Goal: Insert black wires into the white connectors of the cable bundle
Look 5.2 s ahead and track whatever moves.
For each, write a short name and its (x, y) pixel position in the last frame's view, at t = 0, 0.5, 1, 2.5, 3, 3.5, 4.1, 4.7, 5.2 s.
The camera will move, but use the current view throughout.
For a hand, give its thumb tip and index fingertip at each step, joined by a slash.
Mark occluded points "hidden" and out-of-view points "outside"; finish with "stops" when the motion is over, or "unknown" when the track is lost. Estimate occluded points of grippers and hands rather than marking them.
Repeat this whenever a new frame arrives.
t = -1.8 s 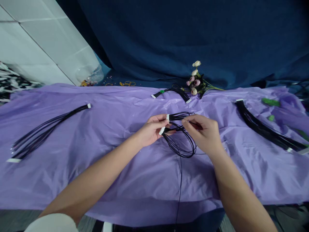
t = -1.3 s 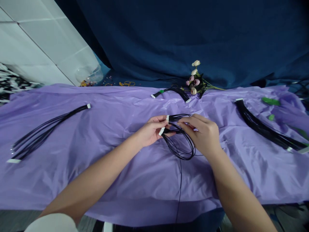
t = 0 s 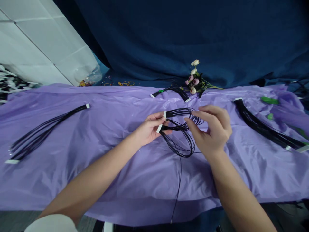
black wire bundle with white connectors: (182, 129) (173, 116) (176, 120) (180, 127) (179, 127) (176, 129) stops
left hand: (166, 119)/(168, 116) (154, 113)/(154, 107) (155, 117)/(155, 112) (163, 118)/(163, 115) (163, 117)/(162, 114) (164, 119)/(164, 116) (167, 121)/(167, 117) (169, 122)/(168, 119) (170, 123)/(170, 119)
right hand: (191, 119)/(192, 117) (171, 138)/(170, 138) (169, 139)/(176, 138) (208, 122)/(206, 127) (239, 108)/(218, 115) (183, 126)/(180, 128) (181, 126)/(177, 129) (180, 126)/(177, 129) (182, 126)/(179, 131)

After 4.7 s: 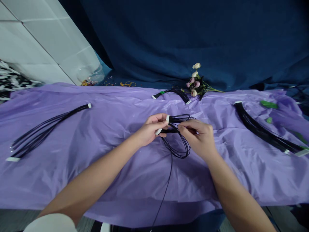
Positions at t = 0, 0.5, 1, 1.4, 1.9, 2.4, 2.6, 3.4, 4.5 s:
black wire bundle with white connectors: (177, 131) (178, 130) (177, 131) (165, 112) (155, 105) (170, 115) (174, 120) (179, 124) (182, 136)
left hand: (170, 123)/(169, 120) (172, 124)/(172, 120) (172, 125)/(173, 121) (149, 106)/(148, 104) (142, 104)/(141, 102) (154, 111)/(153, 108) (159, 114)/(159, 112) (170, 123)/(170, 119) (174, 137)/(175, 120)
right hand: (181, 127)/(178, 130) (183, 128)/(181, 132) (181, 128)/(178, 130) (188, 126)/(184, 126) (181, 129)/(180, 127) (231, 110)/(218, 109) (210, 115)/(210, 113) (180, 126)/(179, 129) (182, 121)/(182, 112)

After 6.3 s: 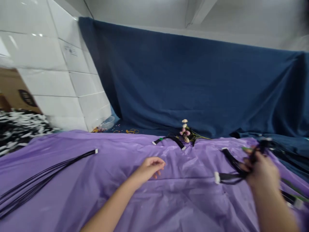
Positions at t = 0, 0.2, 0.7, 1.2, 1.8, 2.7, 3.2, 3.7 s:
black wire bundle with white connectors: (43, 175) (43, 175) (47, 179) (94, 173) (174, 162) (179, 165) (167, 187) (164, 183)
left hand: (167, 163)/(166, 165) (136, 148)/(137, 149) (94, 153)/(95, 151) unknown

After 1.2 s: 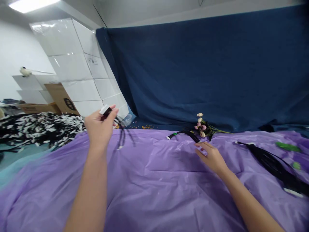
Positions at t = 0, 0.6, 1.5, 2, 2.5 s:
black wire bundle with white connectors: (109, 163) (201, 157) (202, 158) (193, 177) (190, 173)
right hand: (196, 150)/(194, 145) (205, 166)/(182, 168) (188, 159)/(189, 166) (209, 146)/(206, 141) (209, 144)/(204, 143)

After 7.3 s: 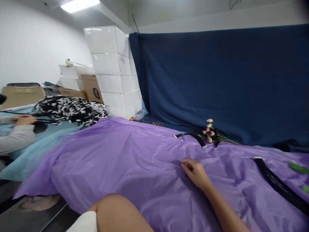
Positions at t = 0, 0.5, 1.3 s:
right hand: (183, 164)/(181, 163) (184, 161)/(181, 160) (290, 181)/(287, 182)

